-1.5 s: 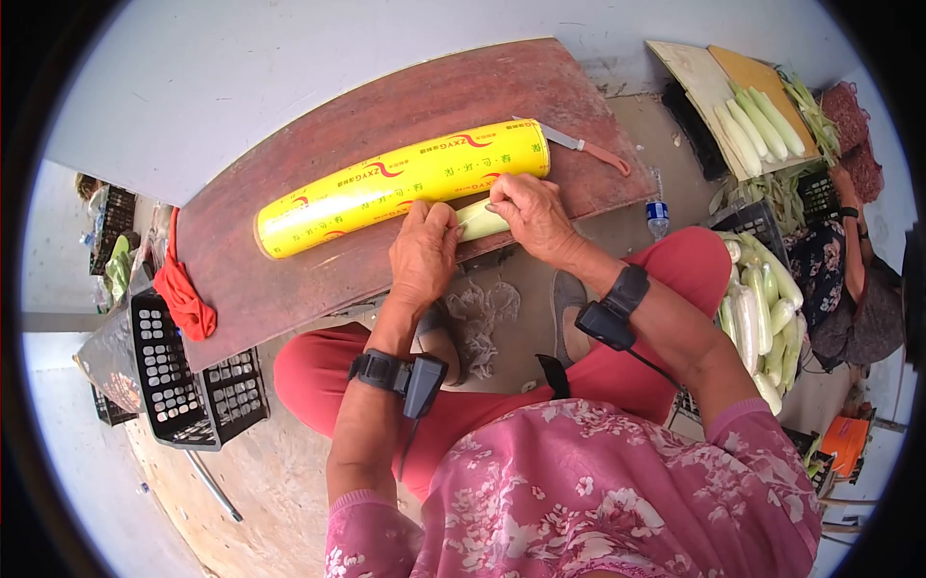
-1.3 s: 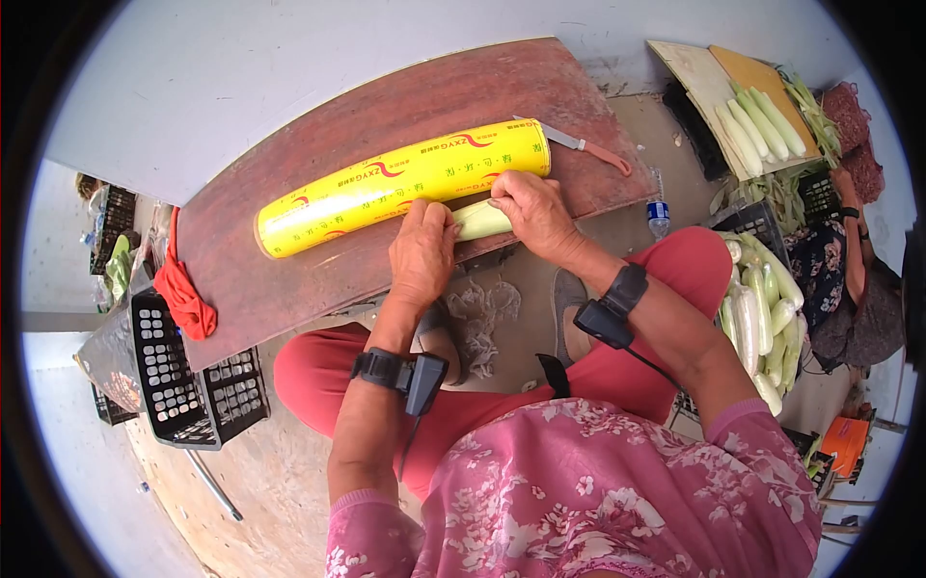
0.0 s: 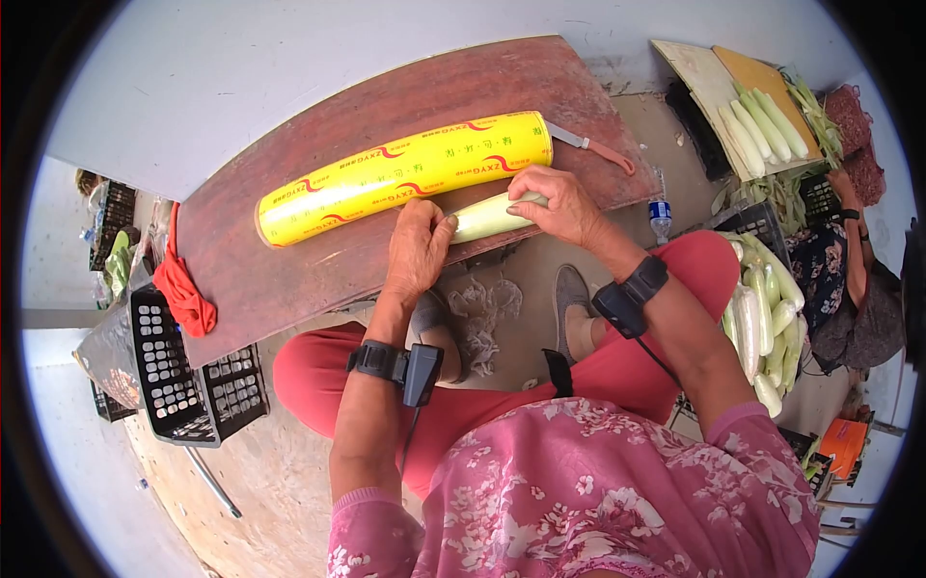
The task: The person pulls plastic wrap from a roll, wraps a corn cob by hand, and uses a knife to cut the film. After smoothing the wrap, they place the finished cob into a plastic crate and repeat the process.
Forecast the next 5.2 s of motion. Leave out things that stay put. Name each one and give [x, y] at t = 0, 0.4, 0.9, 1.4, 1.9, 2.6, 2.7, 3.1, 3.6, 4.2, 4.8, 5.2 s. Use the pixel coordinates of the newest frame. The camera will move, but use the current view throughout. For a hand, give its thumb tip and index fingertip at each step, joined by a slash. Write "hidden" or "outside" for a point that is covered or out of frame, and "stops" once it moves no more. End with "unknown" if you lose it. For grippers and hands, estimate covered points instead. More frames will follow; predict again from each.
left hand: [450, 221]/[437, 227] [451, 222]/[437, 227] [451, 225]/[438, 229] [454, 227]/[456, 215] [453, 227]/[456, 218] [452, 227]/[456, 218] [453, 227]/[455, 217] [452, 229]/[455, 219] [453, 221]/[456, 213] [449, 214]/[451, 211] stops
right hand: [514, 207]/[519, 196] [514, 198]/[520, 191] [517, 188]/[523, 187] [510, 186]/[519, 182] [548, 168]/[555, 161] [550, 219]/[554, 202] [550, 214]/[557, 206] [549, 191]/[556, 192] [542, 186]/[551, 191] [533, 177]/[543, 176] [551, 190]/[542, 185] [547, 229]/[538, 185]

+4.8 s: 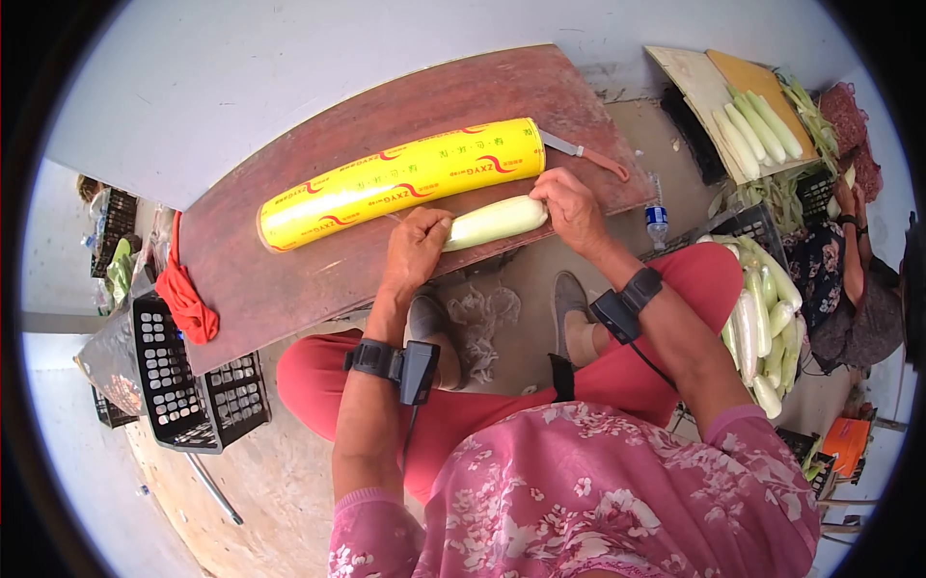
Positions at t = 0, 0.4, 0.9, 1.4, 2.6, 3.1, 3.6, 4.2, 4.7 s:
pale green corn cob: [489, 223] [489, 220] [480, 218] [469, 222] [481, 220] [482, 217] [474, 219] stops
left hand: [444, 222]/[449, 220] [444, 219]/[446, 218] [432, 213]/[430, 218] [390, 228]/[383, 234] [469, 249]/[436, 222] [473, 246]/[433, 229] [473, 247]/[432, 230] [466, 247]/[427, 230] [459, 249]/[422, 232]
right hand: [545, 198]/[537, 193] [543, 236]/[533, 194] [525, 226]/[529, 194] [536, 207]/[527, 195] [539, 218]/[533, 195] [548, 219]/[555, 212] [501, 253]/[483, 212] [514, 233]/[505, 194] [515, 231]/[514, 199]

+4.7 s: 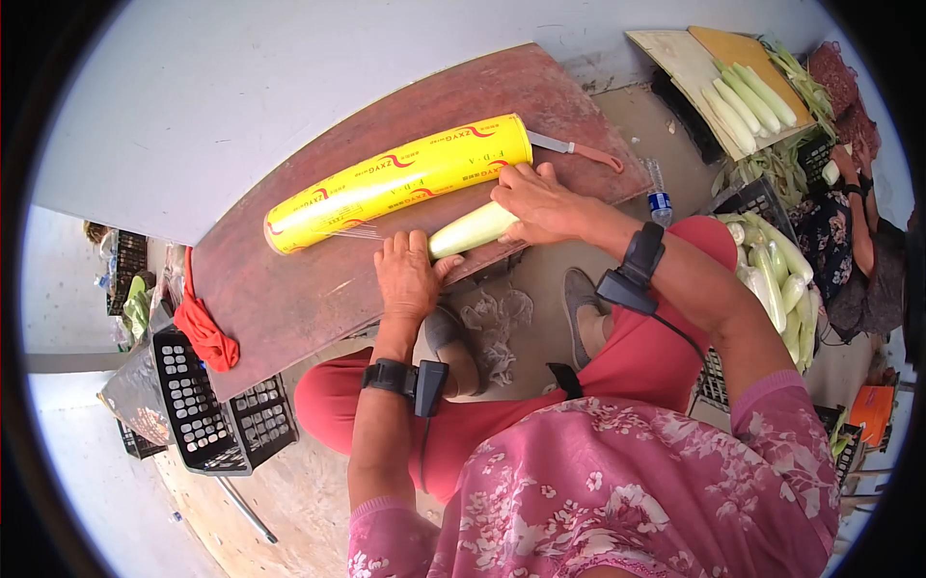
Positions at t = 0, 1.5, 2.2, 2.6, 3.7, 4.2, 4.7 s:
left hand: [460, 259]/[424, 247] [446, 261]/[425, 240] [437, 261]/[417, 248] [436, 259]/[415, 250] [508, 234]/[494, 204] stops
right hand: [513, 235]/[508, 204] [522, 229]/[504, 202] [519, 235]/[510, 205] [519, 230]/[510, 204] [517, 225]/[508, 204] [547, 122]/[548, 116] [567, 159]/[568, 144]

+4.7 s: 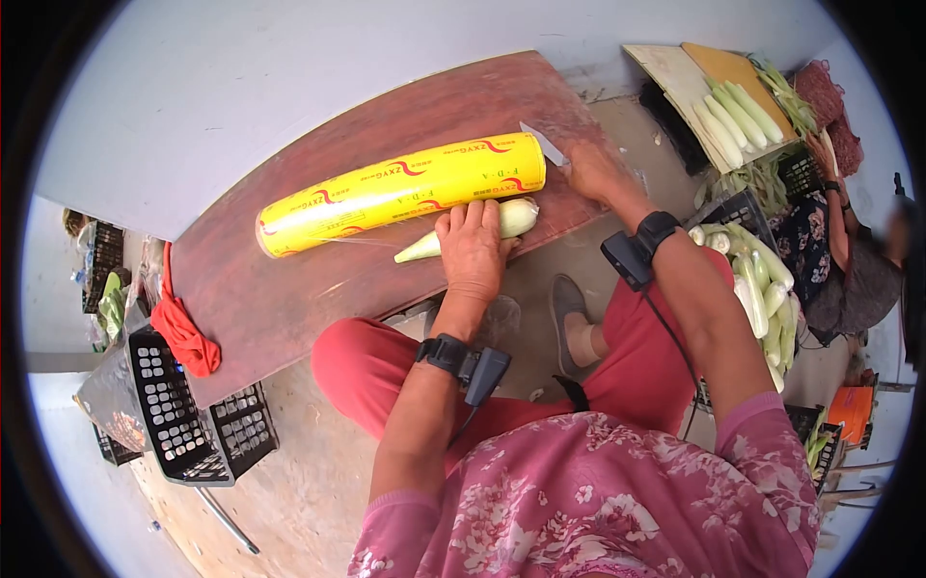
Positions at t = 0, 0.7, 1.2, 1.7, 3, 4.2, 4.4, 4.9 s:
pale green corn cob: [472, 231] [463, 240] [460, 245] [466, 238] [469, 239] [470, 234] [472, 234] [480, 231]
knife with pink handle: [564, 162] [479, 223] [428, 249] [412, 247] [396, 283] [594, 133] [581, 151] [601, 173]
right hand: [567, 166]/[568, 152] [487, 225]/[458, 214] [440, 252]/[432, 254] [420, 244]/[415, 236] [405, 267]/[411, 277] [593, 138]/[594, 131] [584, 151]/[582, 142] [563, 153]/[564, 143]

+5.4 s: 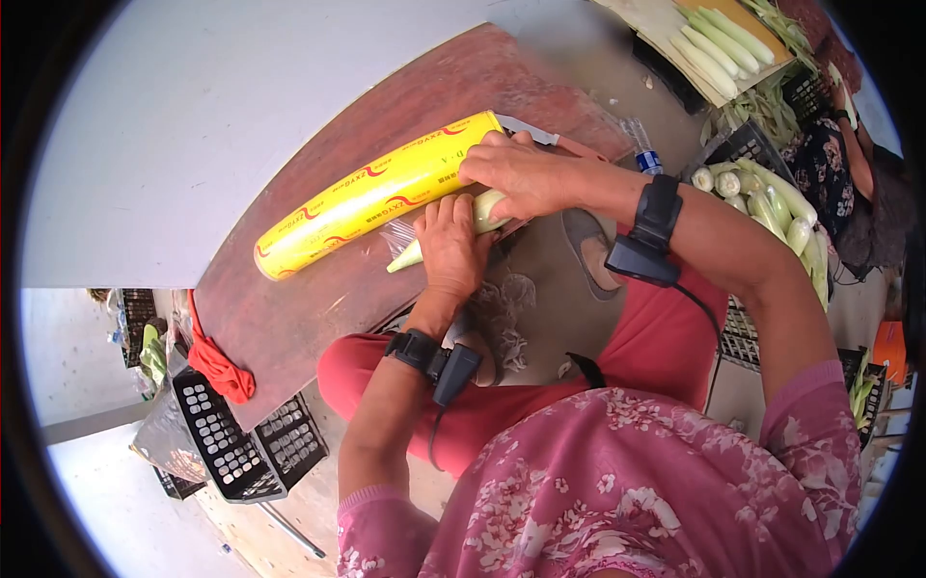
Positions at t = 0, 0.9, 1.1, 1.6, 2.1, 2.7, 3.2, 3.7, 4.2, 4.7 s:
left hand: [489, 235]/[472, 196] [419, 261]/[397, 247] [414, 264]/[400, 252] [416, 266]/[397, 259] [412, 263]/[397, 255] [408, 262]/[398, 259] [453, 236]/[432, 207] [484, 218]/[448, 196] [482, 224]/[449, 199] [482, 226]/[449, 199]
right hand: [496, 211]/[476, 186] [496, 205]/[484, 202] [495, 205]/[483, 201] [488, 201]/[476, 197] [487, 204]/[480, 198] [483, 205]/[466, 195] [479, 206]/[458, 192] [481, 207]/[462, 194] [466, 177]/[447, 161] [455, 154]/[446, 151]

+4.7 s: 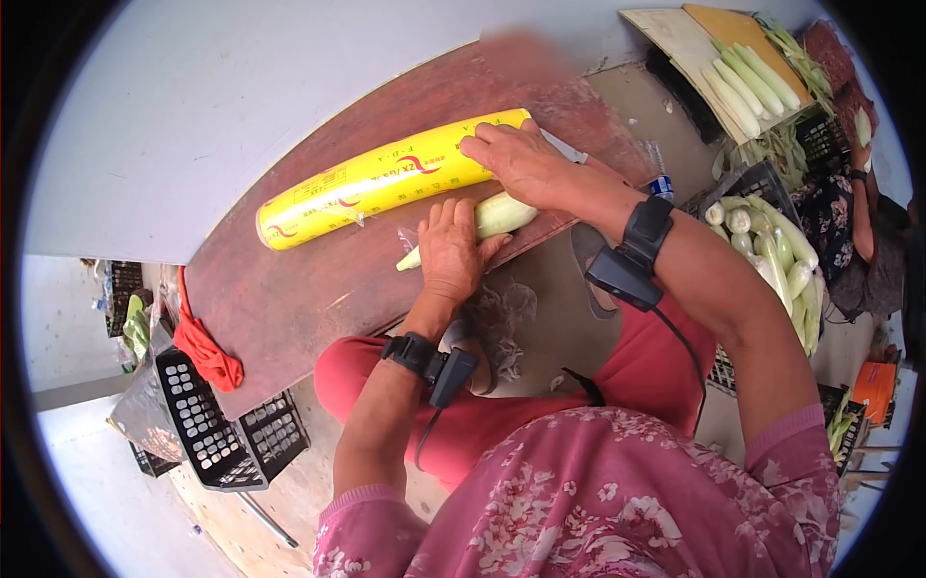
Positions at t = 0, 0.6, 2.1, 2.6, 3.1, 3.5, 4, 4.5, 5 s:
knife with pink handle: [582, 158] hidden hidden hidden hidden [584, 159] [595, 97] [476, 170] [473, 199]
left hand: [505, 239]/[475, 207] [507, 252]/[478, 221] [513, 254]/[496, 208] [519, 251]/[506, 210] [517, 252]/[509, 215] [517, 255]/[512, 220] [515, 256]/[509, 217] [516, 255]/[510, 210] [516, 255]/[509, 209]
right hand: [489, 162]/[480, 157] [496, 162]/[474, 144] [538, 169]/[522, 136] [534, 162]/[517, 132] [541, 162]/[528, 139] [594, 173]/[608, 172] [606, 123]/[611, 118] [493, 183]/[491, 179] [493, 200]/[482, 195]

